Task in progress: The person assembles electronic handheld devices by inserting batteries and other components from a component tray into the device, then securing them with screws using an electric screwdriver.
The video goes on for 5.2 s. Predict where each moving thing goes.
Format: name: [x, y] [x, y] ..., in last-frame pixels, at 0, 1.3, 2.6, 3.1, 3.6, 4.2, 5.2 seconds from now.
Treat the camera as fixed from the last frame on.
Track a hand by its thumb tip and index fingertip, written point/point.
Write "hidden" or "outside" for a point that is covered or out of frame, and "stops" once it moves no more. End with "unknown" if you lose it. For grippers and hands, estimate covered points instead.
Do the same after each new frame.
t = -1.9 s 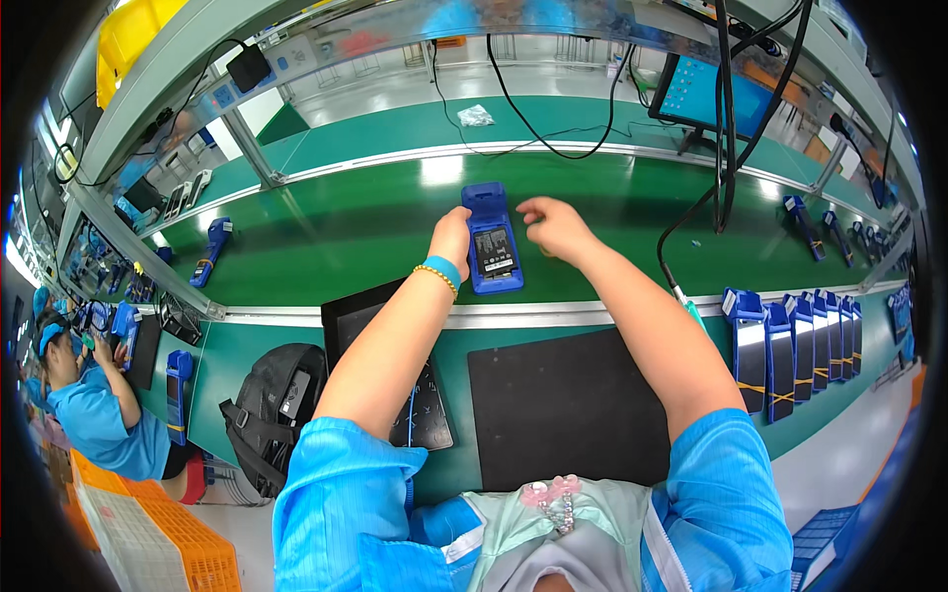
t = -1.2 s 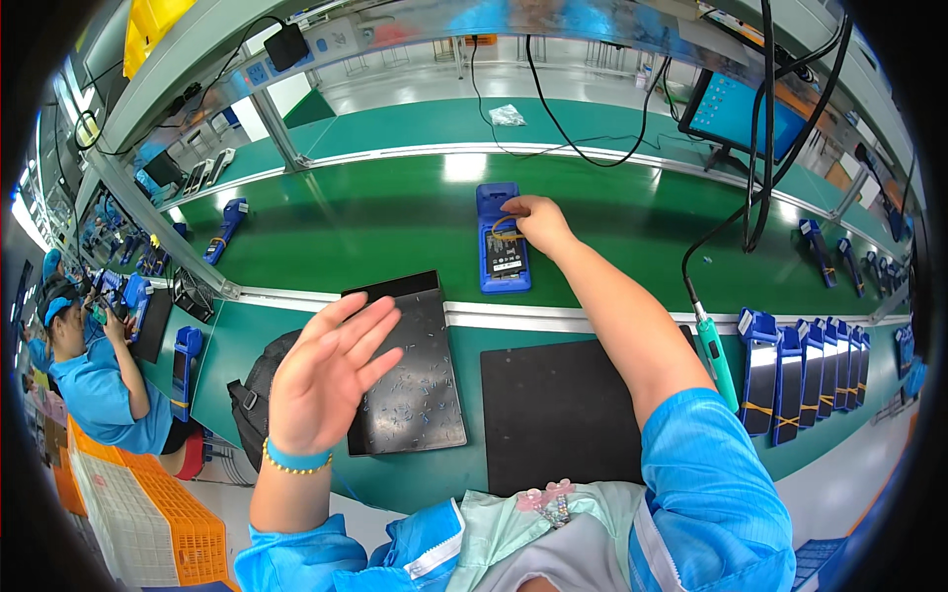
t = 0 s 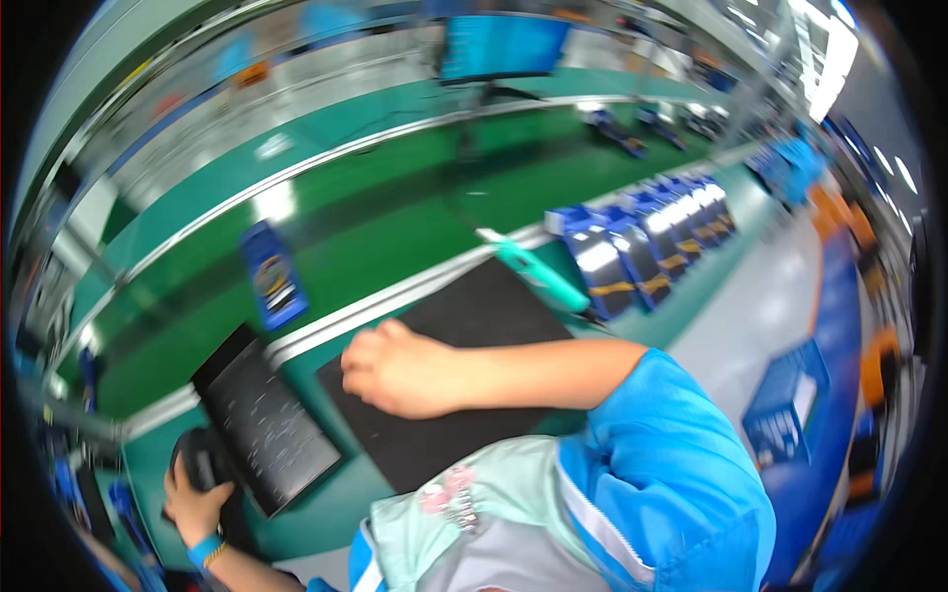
blue handheld terminal with rubber band: [592, 262] [599, 247] [427, 375] [420, 378] [417, 380] [419, 382] [407, 383]
blue handheld terminal with rubber band: [635, 256] [635, 256] [635, 256] [637, 243] [498, 335] [452, 341] [453, 337]
blue handheld terminal with rubber band: [659, 235] [659, 235] [659, 235] [659, 235] [659, 235] [659, 235] [566, 327]
left hand: [228, 496]/[177, 454] [476, 455]/[485, 395] [389, 376]/[400, 367] [416, 421]/[361, 372] [457, 449]/[386, 384] [445, 452]/[386, 391] [517, 407]/[512, 375]
right hand: [373, 399]/[361, 389] [582, 287]/[600, 242] [597, 303]/[606, 263] [637, 259]/[647, 235] [506, 319]/[481, 314] [452, 345]/[472, 312] [606, 327]/[592, 294]

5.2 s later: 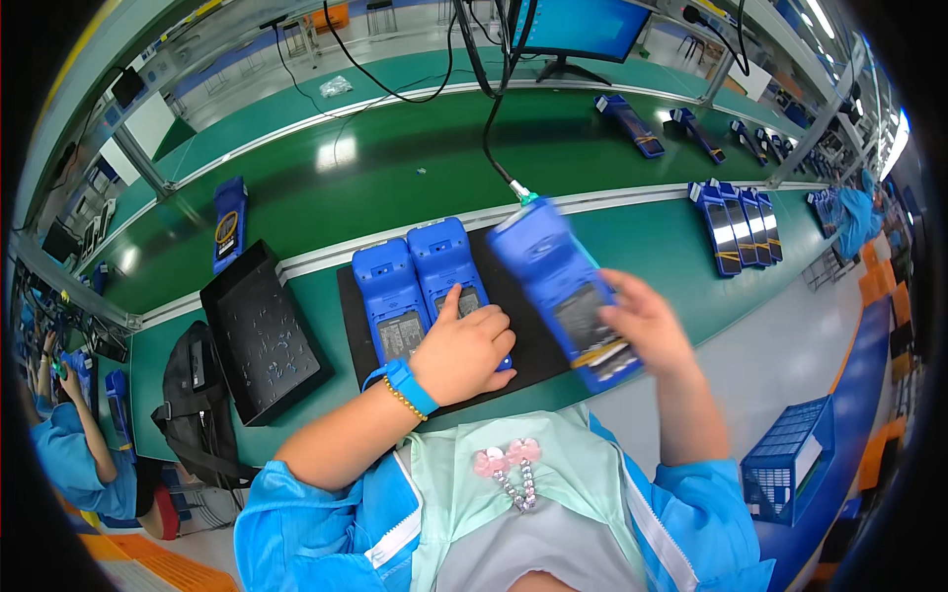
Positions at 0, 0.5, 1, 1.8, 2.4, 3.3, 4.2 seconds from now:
blue handheld terminal with rubber band: [567, 296] [507, 310] [490, 304] [490, 298] [490, 298] [484, 283] [499, 271]
blue handheld terminal with rubber band: [720, 228] [720, 228] [720, 228] [723, 223] [689, 244] [550, 286] [547, 254]
teal electric screwdriver: [529, 200] [529, 200] [529, 200] [529, 200] [529, 200] [529, 200] [574, 255]
left hand: [505, 374]/[506, 340] [445, 398]/[435, 348] [393, 393]/[332, 336] [413, 419]/[354, 335] [429, 408]/[385, 310] [527, 371]/[542, 349] [375, 342]/[335, 295]
right hand: [611, 306]/[603, 270] [521, 331]/[537, 297] [495, 317]/[522, 293] [694, 222]/[722, 210] [701, 276]/[706, 261] [563, 293]/[558, 270] [575, 297]/[585, 293]

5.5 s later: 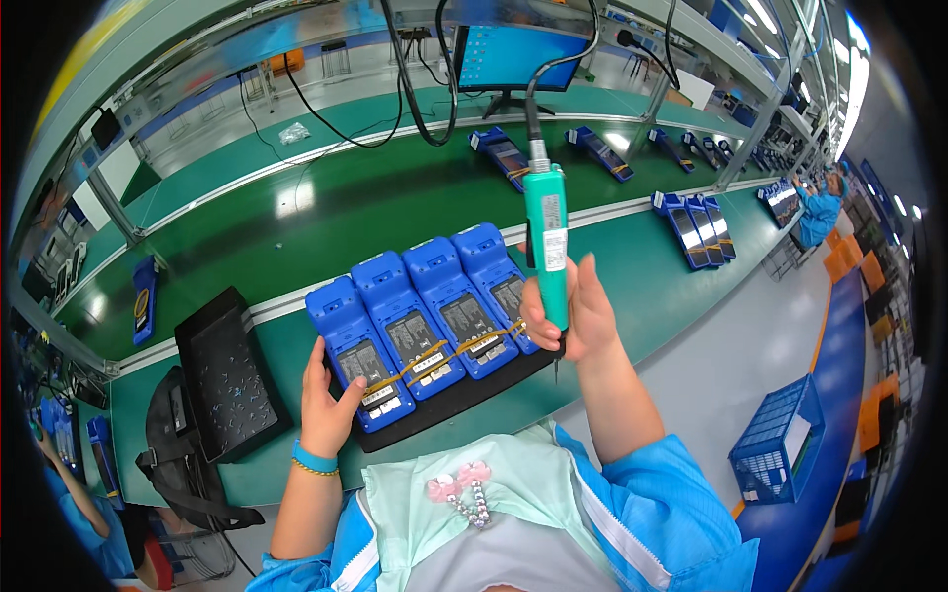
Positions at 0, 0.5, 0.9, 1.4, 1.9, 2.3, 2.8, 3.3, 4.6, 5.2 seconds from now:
teal electric screwdriver: [550, 249] [515, 260] [550, 240] [232, 352] [238, 348] [219, 353] [218, 355] [213, 357] [276, 304] [289, 298]
left hand: [360, 380]/[319, 339] [366, 386]/[326, 343] [385, 400]/[332, 340] [387, 439]/[360, 399] [385, 439]/[362, 409] [383, 438]/[361, 409] [382, 440]/[362, 408] stops
right hand: [584, 252]/[523, 248] [557, 274]/[520, 253] [626, 215]/[541, 271] [388, 327]/[359, 370] [366, 341]/[332, 369] [315, 353]/[328, 372] [315, 369]/[328, 380] [302, 375]/[326, 385] [392, 312]/[374, 348] [393, 317]/[380, 355]

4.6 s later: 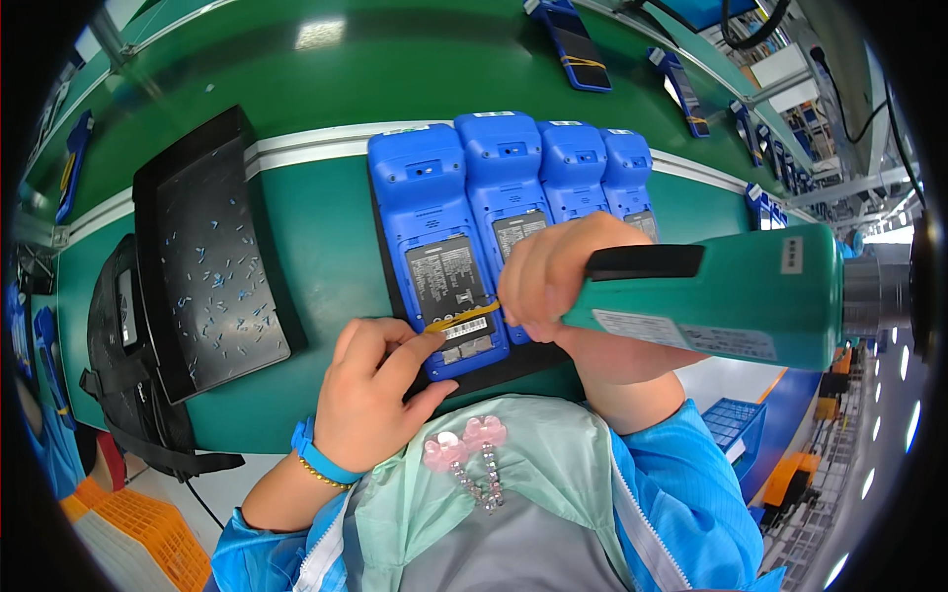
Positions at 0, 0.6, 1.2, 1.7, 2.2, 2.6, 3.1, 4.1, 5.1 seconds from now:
teal electric screwdriver: [704, 296] [695, 287] [697, 314] [737, 299] [667, 404] [635, 425] [625, 477] [732, 370] [709, 402]
left hand: [440, 391]/[438, 339] [441, 389]/[437, 341] [441, 388]/[439, 338] [441, 389]/[439, 340] [437, 381]/[438, 332] [441, 383]/[443, 336] [445, 380]/[444, 333] [468, 394]/[477, 356] [464, 373]/[474, 353]
right hand: [718, 308]/[543, 293] [695, 305]/[540, 302] [658, 304]/[558, 324] [712, 306]/[591, 309] [715, 412]/[541, 416] [679, 444]/[522, 417] [496, 459]/[502, 445] [783, 399]/[627, 378] [607, 388]/[588, 401]

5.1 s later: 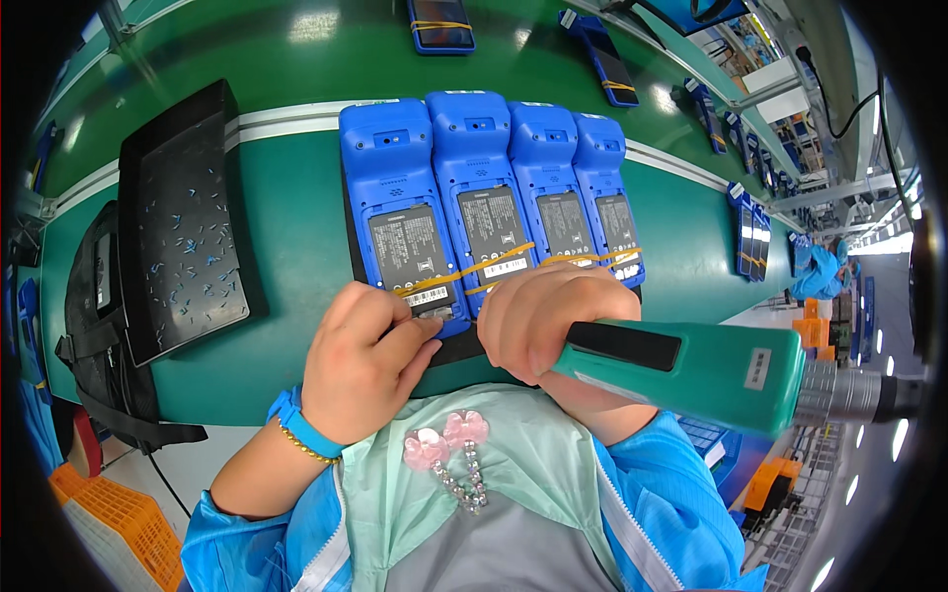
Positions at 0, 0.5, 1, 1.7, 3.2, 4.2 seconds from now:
teal electric screwdriver: [677, 367] [677, 362] [704, 335] [684, 331] [752, 314] [728, 295]
left hand: [424, 348]/[434, 326] [426, 348]/[435, 326] [424, 350]/[434, 329] [427, 350]/[435, 327] [492, 328]/[505, 296] [175, 281]/[178, 245]
right hand: [559, 346]/[543, 367] [574, 356]/[544, 360] [703, 336]/[586, 336] [682, 322]/[552, 322] [791, 337]/[657, 328] [757, 314]/[644, 294]

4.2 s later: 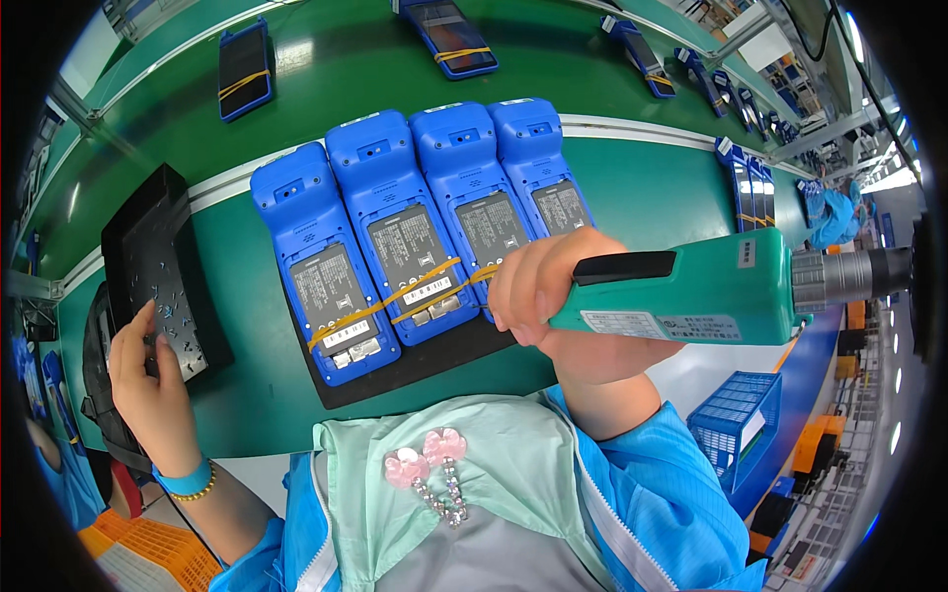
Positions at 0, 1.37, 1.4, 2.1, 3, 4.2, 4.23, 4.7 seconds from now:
teal electric screwdriver: [674, 293] [708, 301] [713, 303] [632, 168] [634, 172] [640, 207] [645, 209] [602, 187]
left hand: [157, 344]/[154, 314] [459, 341]/[453, 324] [467, 341]/[458, 326] [149, 345]/[143, 335] [460, 331]/[451, 291] [466, 336]/[463, 299] [466, 337]/[463, 299] [458, 340]/[458, 298]
right hand: [724, 312]/[554, 308] [745, 331]/[575, 338] [761, 339]/[580, 343] [713, 200]/[516, 200] [707, 199]/[512, 214] [710, 242]/[511, 237] [712, 239]/[508, 236] [700, 209]/[486, 224]

